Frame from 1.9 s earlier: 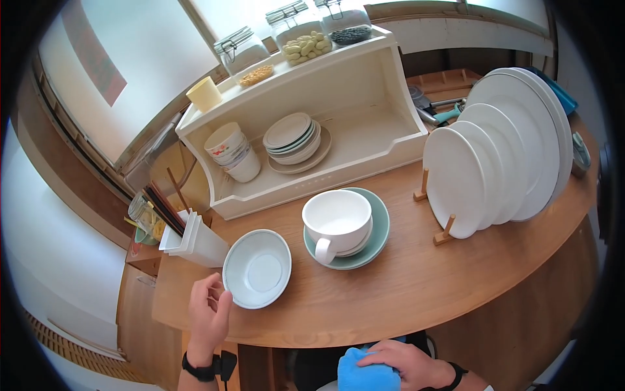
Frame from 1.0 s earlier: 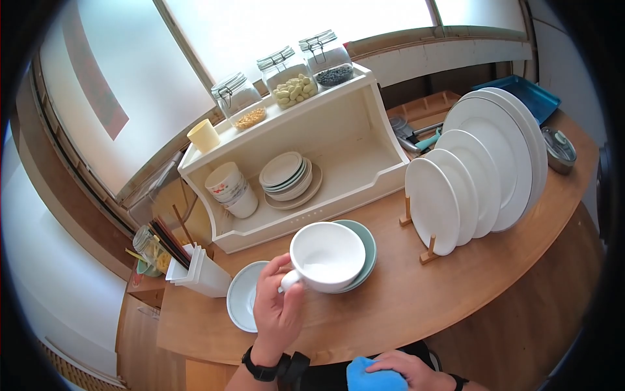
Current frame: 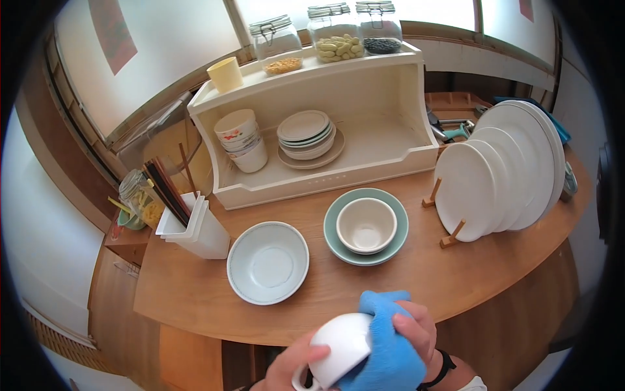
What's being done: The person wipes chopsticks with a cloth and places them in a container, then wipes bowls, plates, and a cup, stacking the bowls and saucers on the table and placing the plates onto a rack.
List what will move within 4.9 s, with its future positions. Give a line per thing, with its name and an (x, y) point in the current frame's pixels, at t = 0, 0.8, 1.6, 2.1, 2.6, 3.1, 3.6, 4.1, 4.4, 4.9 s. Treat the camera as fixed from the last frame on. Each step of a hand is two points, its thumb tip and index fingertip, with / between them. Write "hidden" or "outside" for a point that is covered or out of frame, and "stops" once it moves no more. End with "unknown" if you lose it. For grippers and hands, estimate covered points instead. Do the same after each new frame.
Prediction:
white cup with handle: (341, 350) (342, 370) (305, 377) (341, 369) (342, 373) (334, 371) (304, 362) (298, 331) (298, 335) (310, 334)
blue cloth: (389, 349) (404, 350) (369, 367) (386, 346) (325, 341) (338, 335) (361, 361) (333, 359) (334, 374) (345, 373)
left hand: outside/(330, 342) outside/(315, 380) outside/(266, 361) outside/(279, 375) outside outside (282, 380)/(269, 336) (281, 355)/(273, 307) (316, 372)/(289, 329) (321, 374)/(301, 326)
right hand: (373, 338)/(358, 320) (376, 347)/(349, 330) (338, 358)/(340, 345) (317, 366)/(305, 342) (340, 374)/(312, 374) (309, 360)/(299, 344) (319, 367)/(319, 344) (344, 348)/(337, 331) (305, 365)/(293, 342) (316, 370)/(306, 351)

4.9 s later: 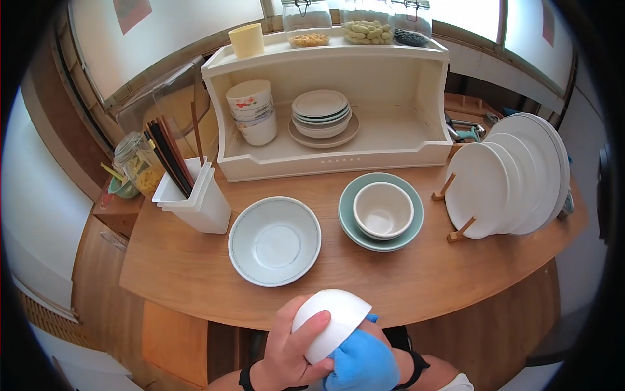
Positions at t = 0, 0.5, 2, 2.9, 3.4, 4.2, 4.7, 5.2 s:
white cup with handle: (331, 321) (333, 322) (439, 271) stops
blue cloth: (362, 364) (355, 370) (461, 351) (479, 322) (469, 333) (370, 350) (332, 341) (324, 346)
small cream bowl with stripes: (383, 210) (383, 210) (383, 210) (380, 212) (390, 221) (314, 330) (287, 346) (307, 346)
left hand: (341, 365)/(323, 312) (336, 365)/(316, 312) (435, 255)/(428, 248) (376, 200)/(364, 181) (370, 206)/(370, 190) (254, 325)/(297, 296) (291, 385)/(256, 317) (314, 388)/(278, 328)
right hand: (331, 360)/(321, 339) (330, 344)/(330, 330) (432, 369)/(434, 364) (456, 334)/(454, 322) (450, 356)/(451, 324) (331, 358)/(341, 330) (312, 346)/(303, 336) (292, 370)/(286, 352)

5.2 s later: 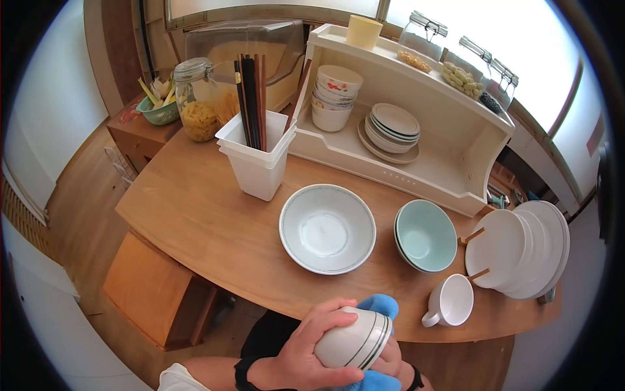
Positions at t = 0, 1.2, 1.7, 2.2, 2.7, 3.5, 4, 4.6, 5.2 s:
blue cloth: (380, 342) (439, 352) (442, 355) (433, 369) (427, 374) (423, 347) (444, 356) (422, 317) (425, 350)
small cream bowl with stripes: (354, 340) (391, 333) (389, 342) (391, 352) (399, 346) (383, 354) (405, 359) (393, 363) (405, 364)
left hand: (356, 383)/(348, 318) (392, 384)/(392, 321) (382, 385)/(390, 316) outside/(403, 346) (399, 388)/(416, 325) outside/(405, 331) outside/(408, 387) outside outside
right hand: (337, 362)/(338, 343) (377, 365)/(389, 338) (385, 365)/(400, 335) (375, 359)/(390, 334) (384, 361)/(396, 331) (403, 345)/(418, 317) (409, 350)/(415, 331) (400, 363)/(427, 347) (383, 382)/(402, 352)

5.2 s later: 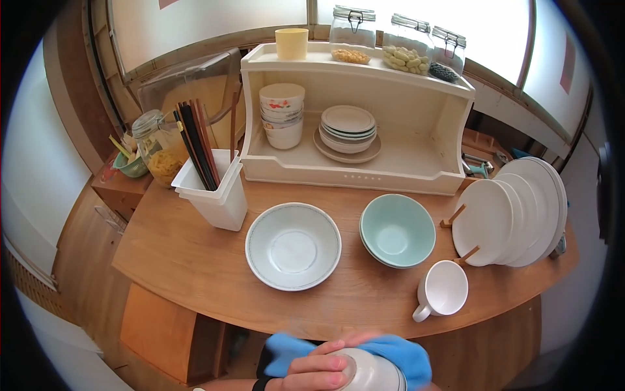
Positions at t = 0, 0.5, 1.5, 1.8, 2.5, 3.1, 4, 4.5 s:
blue cloth: (395, 355) (390, 357) (372, 373) (379, 373) (412, 373) (429, 371) (414, 353) (353, 350)
small cream bowl with stripes: (369, 372) (342, 370) (210, 270) (211, 267) stops
mint green bowl: (397, 230) (397, 230) (397, 230) (397, 230) (397, 230) (396, 229) (339, 351) (321, 328)
left hand: outside outside (197, 263)/(204, 257) (199, 255)/(205, 251) (387, 222)/(373, 198) (377, 212)/(361, 210) (310, 385)/(302, 313) (314, 388)/(296, 307)
right hand: (356, 390)/(366, 360) (345, 386)/(340, 356) (353, 384)/(338, 360) (361, 380)/(342, 360) (396, 388)/(374, 370) (411, 389)/(391, 370) (378, 366)/(373, 342) (333, 348)/(343, 339)

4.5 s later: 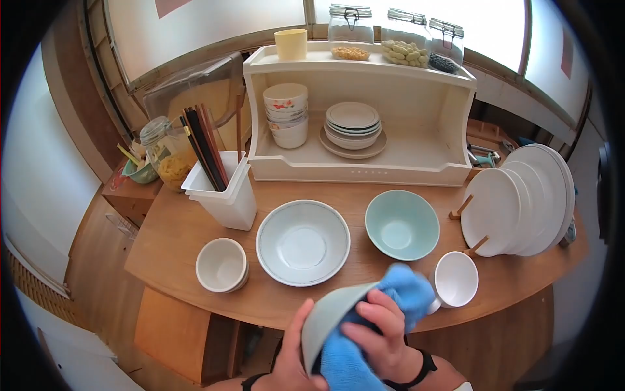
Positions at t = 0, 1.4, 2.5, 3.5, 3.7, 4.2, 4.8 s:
blue cloth: (361, 342) (362, 345) (379, 331) (390, 364) (348, 385) (422, 329) (424, 316)
mint green bowl: (330, 321) (331, 305) (313, 313) (288, 302) (324, 316) (298, 298) (354, 354)
left hand: (323, 380)/(306, 301) (327, 380)/(287, 299) (250, 346)/(274, 273) (242, 378)/(235, 265) outside/(265, 275) (215, 311)/(266, 267) outside/(299, 353)
right hand: (343, 340)/(352, 330) (319, 342)/(310, 319) (355, 314)/(361, 272) (360, 389)/(360, 372) (322, 364)/(308, 348) (366, 333)/(368, 325) (354, 351)/(354, 341)

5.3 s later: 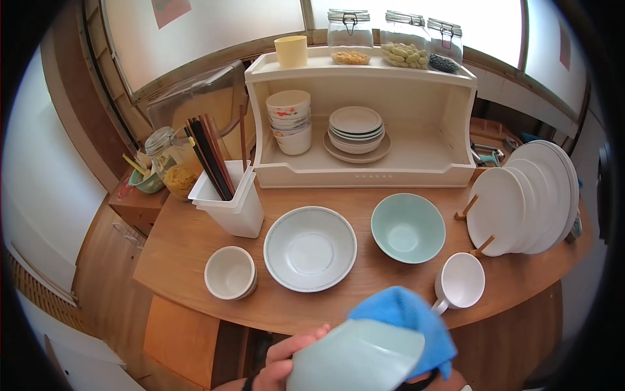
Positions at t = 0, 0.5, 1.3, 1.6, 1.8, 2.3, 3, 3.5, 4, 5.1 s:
blue cloth: (410, 320) (401, 351) (415, 331) (404, 319) (416, 333) (404, 350) (426, 349) (433, 343) (449, 338) hidden
mint green bowl: (355, 360) (346, 355) (348, 361) (356, 356) (357, 362) (338, 327) (308, 243) (309, 243) (310, 246) (313, 252)
left hand: (298, 387)/(301, 345) outside/(281, 366) outside/(290, 358) (305, 380)/(289, 348) outside/(297, 370) (299, 344)/(289, 301) (278, 235)/(274, 237) (284, 236)/(280, 239) (284, 242)/(263, 236) (389, 215)/(381, 211)
right hand: (363, 363)/(364, 351) (348, 360)/(349, 347) (367, 347)/(369, 333) (354, 353)/(359, 343) (354, 354)/(359, 347) (354, 362)/(367, 359) (383, 376)/(413, 374) (393, 373)/(424, 370) (413, 374)/(443, 368) unknown

